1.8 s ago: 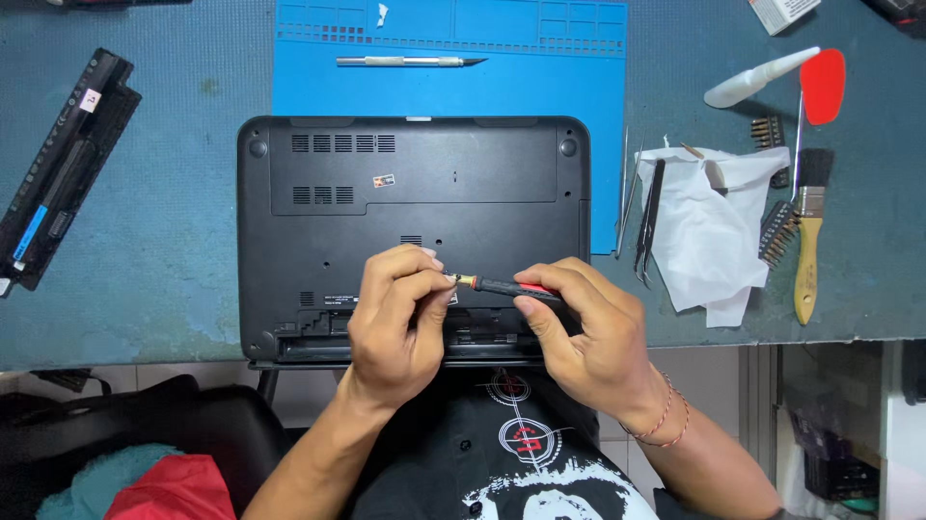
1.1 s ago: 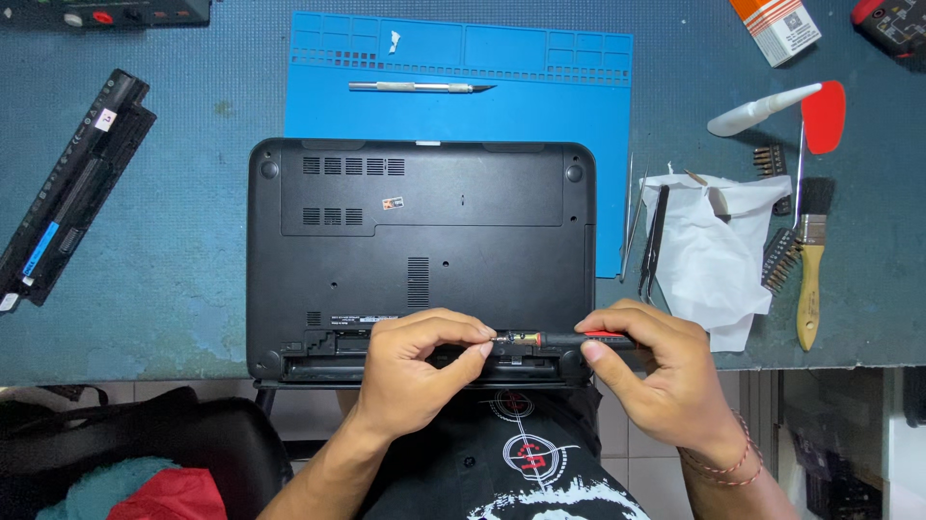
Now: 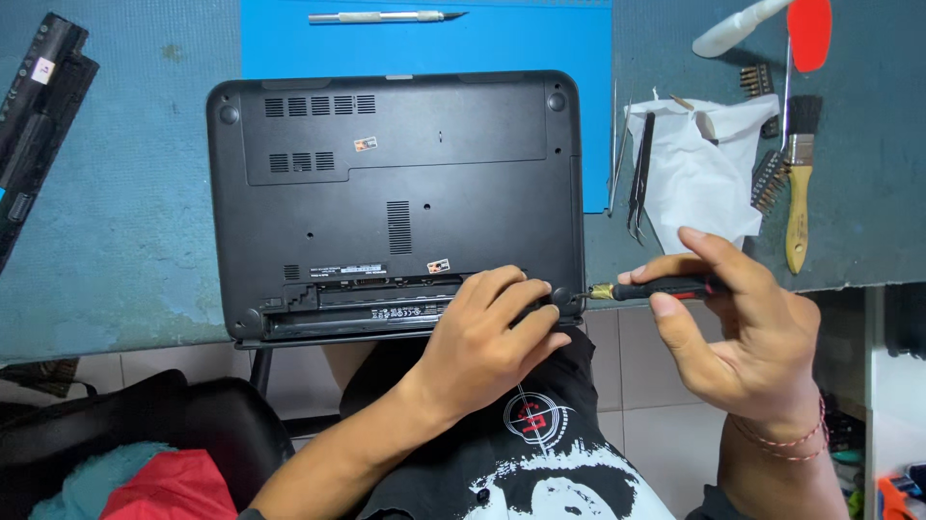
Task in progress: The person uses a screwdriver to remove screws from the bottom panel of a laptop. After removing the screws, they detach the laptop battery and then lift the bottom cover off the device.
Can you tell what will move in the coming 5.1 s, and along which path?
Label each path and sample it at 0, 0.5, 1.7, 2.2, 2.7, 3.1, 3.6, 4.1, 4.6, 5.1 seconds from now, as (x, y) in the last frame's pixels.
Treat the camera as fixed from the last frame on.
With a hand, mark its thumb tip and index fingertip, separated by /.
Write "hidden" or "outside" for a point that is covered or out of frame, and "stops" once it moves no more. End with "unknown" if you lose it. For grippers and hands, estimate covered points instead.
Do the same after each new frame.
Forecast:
black and red screwdriver: (648, 290) (635, 300) (589, 310) (595, 310) (592, 307) (586, 307) (595, 305) (582, 307) (577, 306) (589, 306)
left hand: (568, 327)/(543, 319) (564, 328)/(567, 312) (589, 354)/(572, 318) stops
right hand: (657, 293)/(688, 233) (635, 307)/(645, 256) (608, 352)/(600, 311) (618, 334)/(605, 298) (585, 319)/(641, 326) (588, 329)/(623, 320) (582, 318)/(645, 328) (621, 319)/(631, 338) (643, 336)/(611, 322) (587, 318)/(632, 326)

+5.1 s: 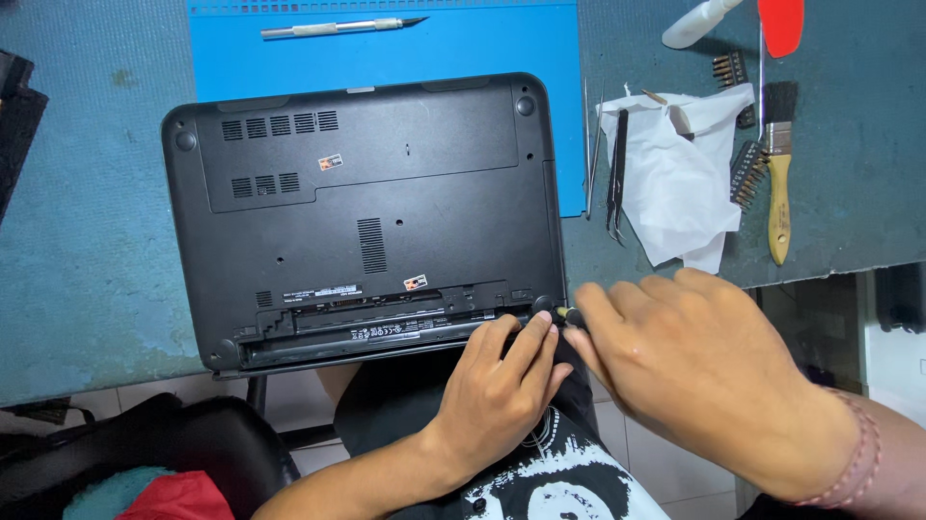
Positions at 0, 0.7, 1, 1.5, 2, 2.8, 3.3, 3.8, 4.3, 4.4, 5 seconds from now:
black and red screwdriver: (573, 316) (564, 321) (573, 316) (565, 318) (564, 321) (584, 313) (565, 315) (560, 313) (571, 315) (569, 315) (594, 306)
left hand: (570, 360)/(550, 326) (570, 360)/(550, 326) (567, 360)/(549, 326) (565, 360)/(548, 326) (566, 359)/(548, 327) (570, 358)/(551, 325) (566, 347)/(551, 330) (559, 345)/(551, 328) (574, 345)/(556, 326) (577, 350)/(558, 319) (557, 341)/(563, 310)
right hand: (571, 329)/(618, 335) (582, 340)/(575, 303) (554, 325)/(626, 331) (627, 327)/(596, 323) (624, 331)/(603, 333) (589, 323)/(635, 333) (553, 326)/(617, 350) (563, 322)/(609, 356) (569, 325)/(615, 330) (572, 329)/(610, 335) (592, 326)/(628, 327)

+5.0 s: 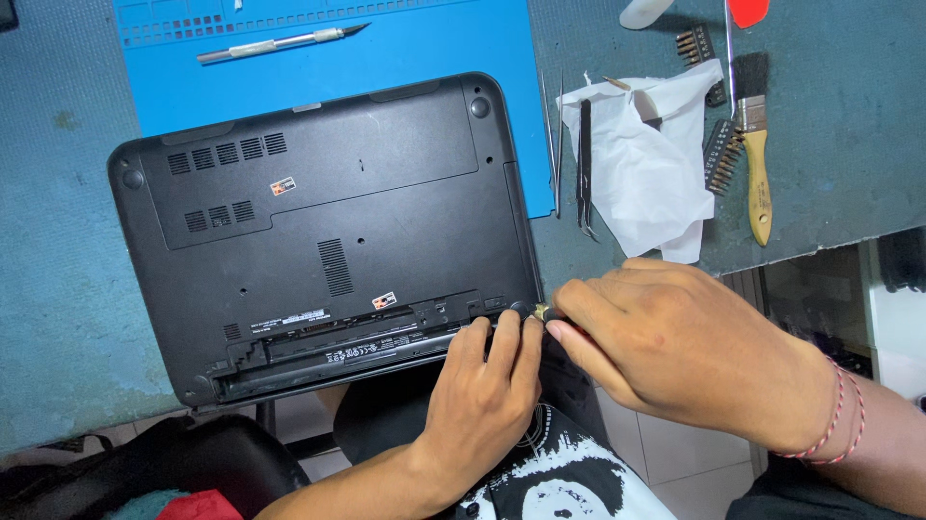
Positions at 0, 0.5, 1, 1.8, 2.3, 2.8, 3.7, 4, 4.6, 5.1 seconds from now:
black and red screwdriver: (554, 313) (564, 314) (554, 313) (560, 319) (532, 317) (515, 322) (534, 317) (535, 327) (524, 333) (502, 325)
left hand: (525, 349)/(529, 316) (519, 359)/(533, 319) (523, 361)/(533, 313) (524, 340)/(513, 324) (502, 327)/(498, 312) (467, 340)/(465, 339) (432, 343)/(419, 355) (440, 342)/(422, 356) (431, 362)/(391, 386) (416, 372)/(376, 359)
right hand: (553, 334)/(591, 332) (566, 327)/(594, 327) (559, 329)/(588, 331) (564, 333)/(570, 321) (549, 332)/(547, 326) (530, 334)/(537, 326) (554, 322)/(559, 307) (553, 327)/(562, 312) (538, 330)/(546, 313) (513, 303)/(517, 306)

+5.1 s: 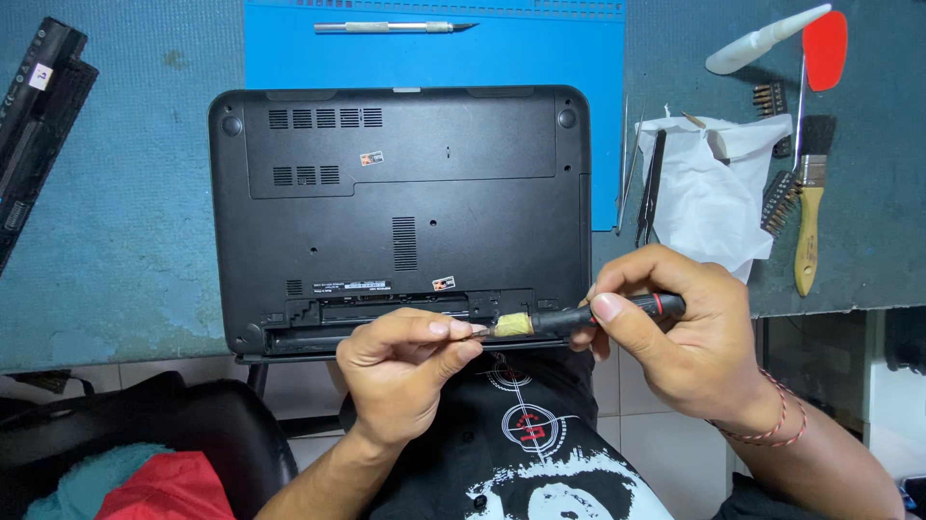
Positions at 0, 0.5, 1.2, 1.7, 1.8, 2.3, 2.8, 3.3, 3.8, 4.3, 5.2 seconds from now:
black and red screwdriver: (579, 318) (567, 317) (504, 312) (463, 314) (466, 314) (474, 321) (459, 325) (463, 320) (472, 319) (458, 321) (464, 318)
left hand: (475, 353)/(443, 333) (464, 348)/(429, 333) (475, 331)/(456, 314) (452, 321)/(452, 315) (448, 320)/(450, 317) (454, 318)/(451, 314) (451, 319)/(450, 315) (453, 320)/(450, 316) (480, 354)/(447, 320) stops
right hand: (596, 298)/(595, 303) (588, 292)/(580, 311) (502, 324)/(508, 312) (482, 334)/(487, 349) (485, 335)/(486, 348) (500, 333)/(525, 348) (470, 334)/(493, 328) (459, 348)/(510, 345) (473, 342)/(523, 343) (495, 351)/(504, 354) (511, 333)/(508, 338)

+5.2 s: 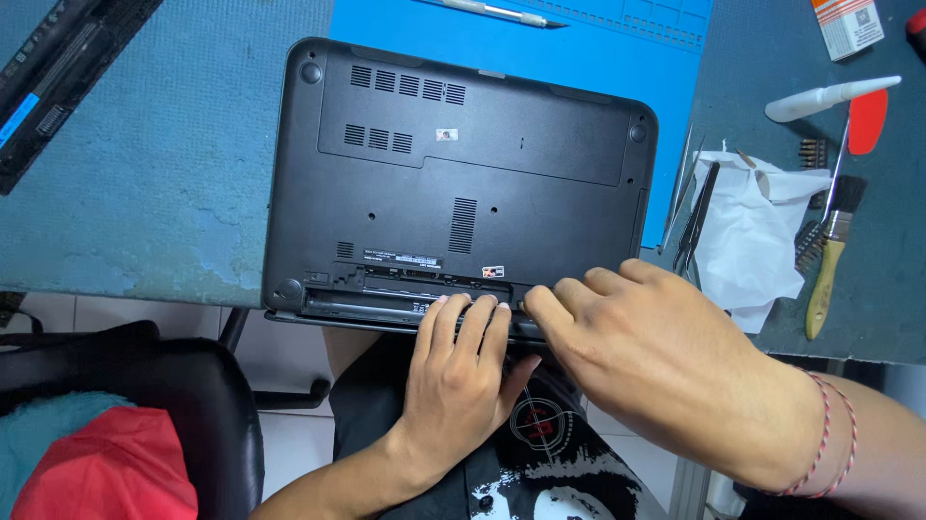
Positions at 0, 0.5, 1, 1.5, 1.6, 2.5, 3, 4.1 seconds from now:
black and red screwdriver: (525, 308) (533, 309) (533, 307) (515, 307) (518, 307) (526, 311) (532, 310) (453, 334)
left hand: (539, 352)/(503, 308) (535, 351)/(502, 307) (536, 348)/(501, 308) (534, 346)/(504, 309) (534, 349)/(502, 307) (533, 346)/(502, 302) (523, 336)/(503, 295) (377, 367)/(380, 349)
right hand: (571, 329)/(569, 333) (538, 323)/(571, 313) (535, 318)/(572, 319) (550, 320)/(562, 331) (555, 326)/(569, 344) (553, 331)/(571, 339) (531, 331)/(573, 339) (486, 327)/(480, 344)

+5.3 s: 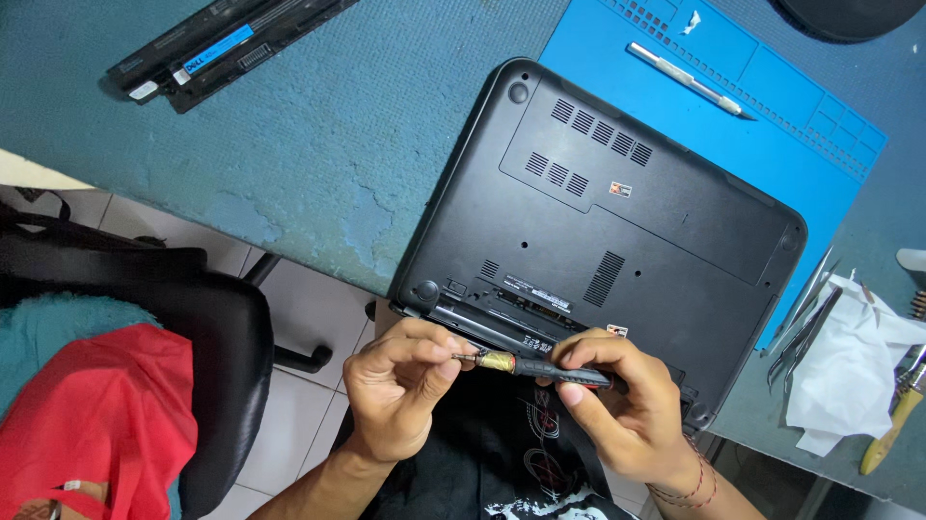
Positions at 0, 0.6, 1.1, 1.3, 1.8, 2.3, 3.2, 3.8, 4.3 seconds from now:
black and red screwdriver: (538, 370) (579, 385) (577, 390) (584, 383) (571, 365) (520, 317) hidden hidden hidden
left hand: (455, 363)/(445, 360) (504, 382)/(499, 379) (508, 387)/(504, 384) (515, 386)/(511, 380) (494, 353)/(492, 346) (457, 326)/(448, 311) (417, 319)/(407, 294) (384, 336)/(388, 314) (369, 320)/(355, 301)
right hand: (567, 383)/(568, 368) (610, 381)/(603, 380) (590, 399)/(598, 386) (594, 389)/(604, 380) (548, 376)/(576, 352) (531, 324)/(513, 290) (420, 318)/(404, 331) (376, 304)/(375, 301) (336, 321)/(354, 307)

